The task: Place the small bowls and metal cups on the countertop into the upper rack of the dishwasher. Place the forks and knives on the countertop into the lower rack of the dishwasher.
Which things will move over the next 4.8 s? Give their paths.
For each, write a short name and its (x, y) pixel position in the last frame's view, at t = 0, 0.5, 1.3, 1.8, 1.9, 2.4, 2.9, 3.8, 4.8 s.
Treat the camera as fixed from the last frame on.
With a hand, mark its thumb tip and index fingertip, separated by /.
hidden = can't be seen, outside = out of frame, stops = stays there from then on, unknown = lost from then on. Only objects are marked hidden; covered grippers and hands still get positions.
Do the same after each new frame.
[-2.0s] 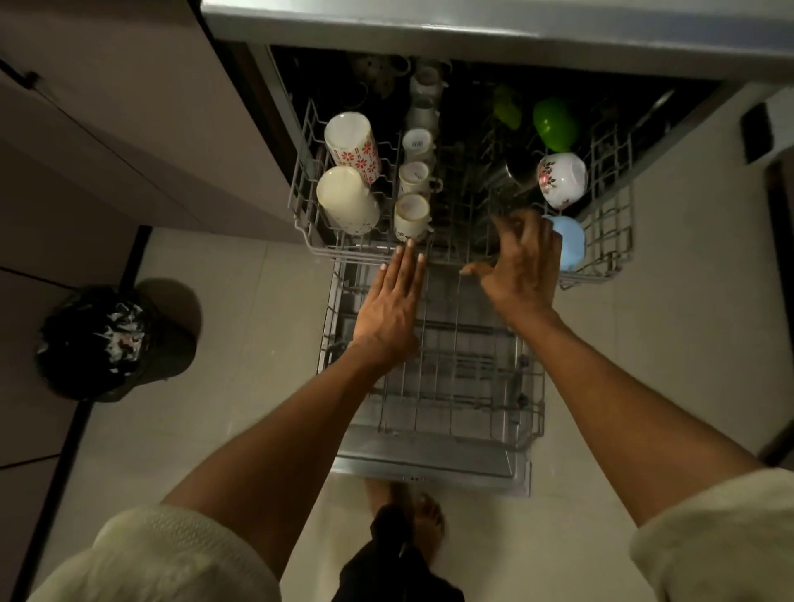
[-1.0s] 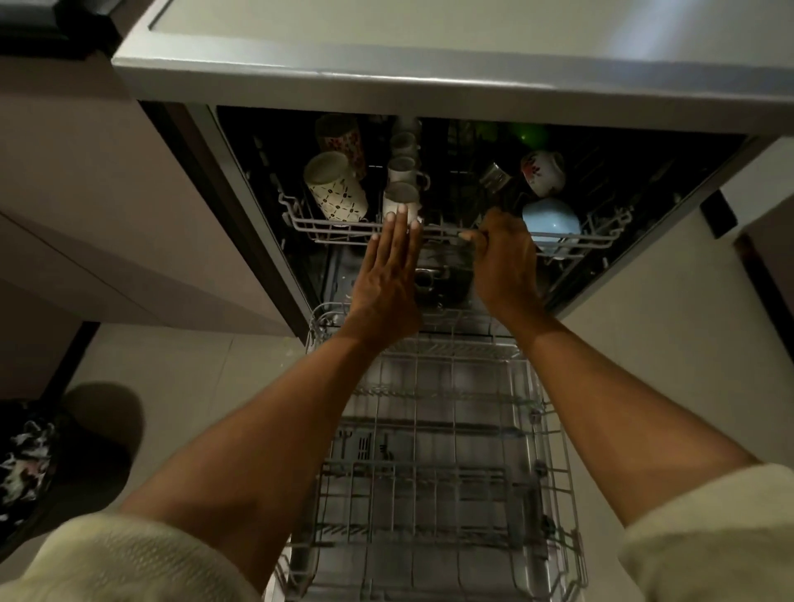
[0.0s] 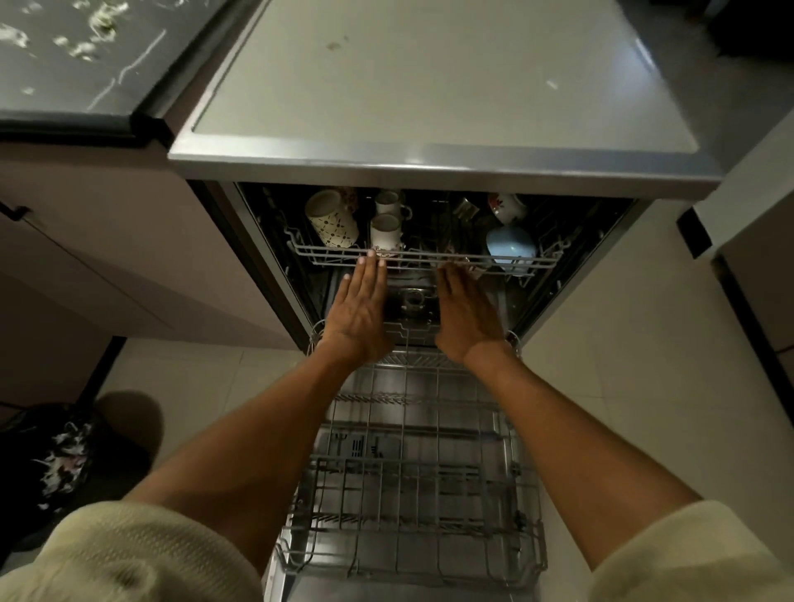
upper dishwasher rack: (428, 236) (435, 252) stops
left hand: (389, 335)/(378, 260) (247, 288)/(204, 185) unknown
right hand: (441, 330)/(440, 264) (278, 269)/(293, 176) unknown

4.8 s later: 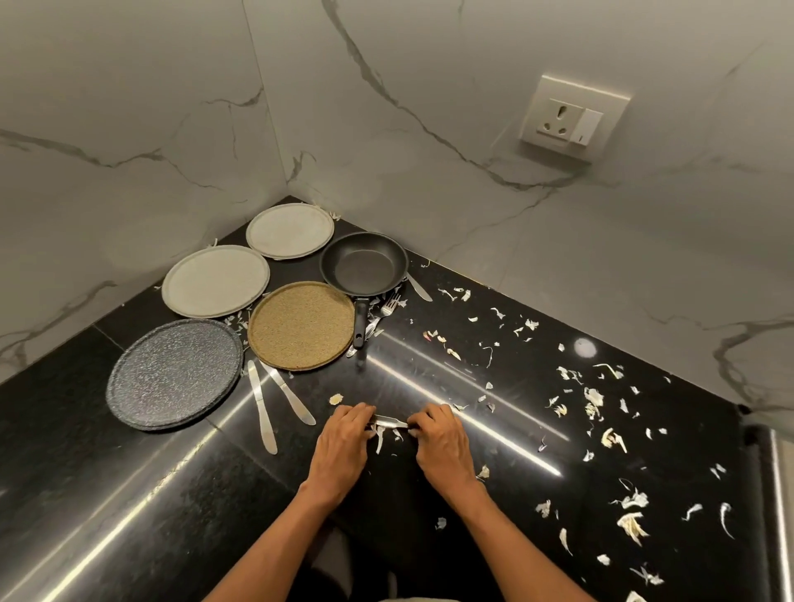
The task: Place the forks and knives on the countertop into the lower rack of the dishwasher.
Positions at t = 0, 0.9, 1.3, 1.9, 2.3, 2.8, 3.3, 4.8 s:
steel fork: (390, 422) (404, 420) (405, 422) (441, 511) outside outside outside outside
left hand: (367, 437)/(373, 419) (377, 424)/(375, 418) (374, 421)/(376, 421) (405, 520)/(406, 515) outside outside outside outside
right hand: (413, 439)/(411, 431) (441, 424)/(434, 423) (434, 435)/(432, 430) (485, 537)/(483, 532) outside outside outside unknown

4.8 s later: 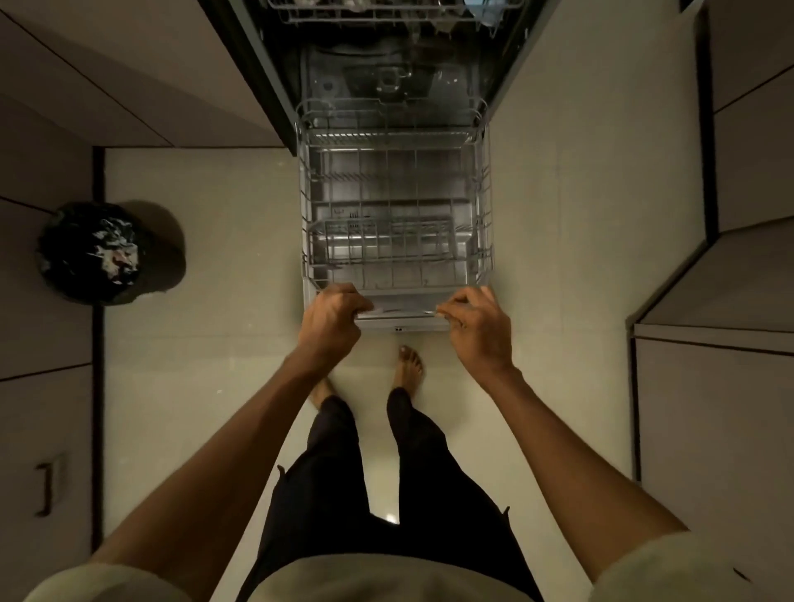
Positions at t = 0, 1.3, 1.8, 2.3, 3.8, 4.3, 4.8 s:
steel fork: (401, 313) (420, 255) (420, 256) (420, 257) hidden hidden hidden
left hand: (347, 315)/(370, 306) (389, 254)/(398, 250) (388, 257)/(398, 251) (386, 262)/(398, 253) (258, 174)/(227, 125) outside outside
right hand: (452, 314)/(442, 309) (447, 259)/(444, 255) (449, 253)/(443, 252) (450, 258)/(443, 253) (271, 160)/(275, 110) outside outside

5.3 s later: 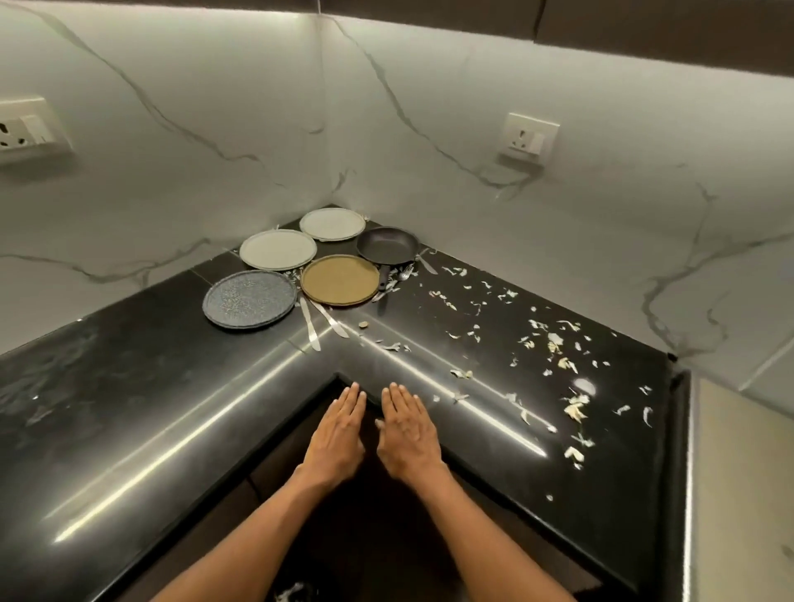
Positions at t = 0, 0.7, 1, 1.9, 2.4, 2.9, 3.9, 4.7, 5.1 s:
steel table knife: (309, 324) (309, 324) (309, 324) (346, 342) (351, 359) (378, 387) outside outside outside
left hand: (349, 429)/(357, 383) (305, 339)/(305, 322) (296, 345)/(305, 329) (325, 346)/(335, 337) (324, 350)/(334, 331) (341, 386)/(351, 382) outside outside outside
right hand: (382, 413)/(389, 379) (324, 334)/(317, 313) (309, 342)/(306, 335) (360, 358)/(366, 352) (369, 364)/(372, 358) (410, 394)/(405, 389) outside outside unknown

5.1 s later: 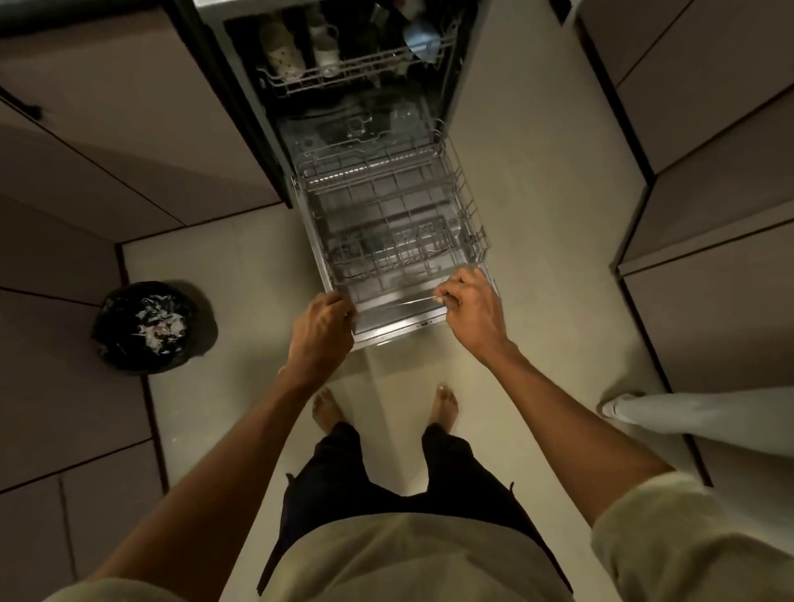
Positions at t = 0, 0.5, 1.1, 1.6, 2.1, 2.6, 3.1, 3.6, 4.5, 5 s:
steel table knife: (395, 304) (447, 290) (438, 240) (426, 245) (421, 247) (420, 249) (419, 249) hidden hidden hidden
left hand: (346, 319)/(351, 323) (405, 308)/(411, 312) (409, 251)/(413, 253) (400, 251)/(403, 250) (395, 256)/(397, 253) (393, 260)/(396, 256) (395, 260)/(394, 253) (390, 242)/(385, 224) (125, 116)/(58, 68) outside
right hand: (449, 301)/(440, 299) (486, 278)/(479, 275) (473, 238)/(464, 233) (456, 239)/(448, 237) (449, 243)/(444, 241) (445, 247)/(443, 242) (445, 248)/(442, 243) (438, 226)/(427, 213) (172, 65)/outside outside

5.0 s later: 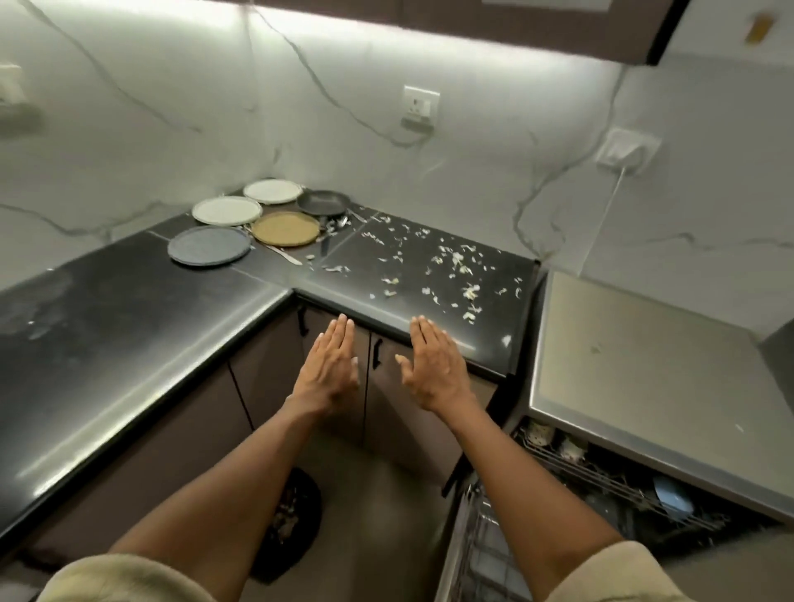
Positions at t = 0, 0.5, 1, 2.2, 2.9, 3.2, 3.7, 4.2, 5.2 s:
steel table knife: (284, 256) (284, 256) (284, 256) (301, 265) (306, 276) (306, 278) (317, 280) (361, 314) (408, 492)
left hand: (352, 351)/(344, 313) (313, 298)/(304, 268) (307, 279)/(300, 259) (282, 274)/(286, 255) (293, 271)/(292, 264) (292, 275)/(290, 271) (294, 279)/(295, 275) (338, 315)/(338, 313) (366, 487)/(369, 492)
right hand: (396, 352)/(413, 313) (339, 297)/(351, 268) (327, 279)/(330, 260) (328, 272)/(318, 269) (317, 267)/(322, 266) (320, 270)/(324, 265) (345, 268)/(343, 266) (395, 309)/(392, 307) (450, 510)/(447, 504)

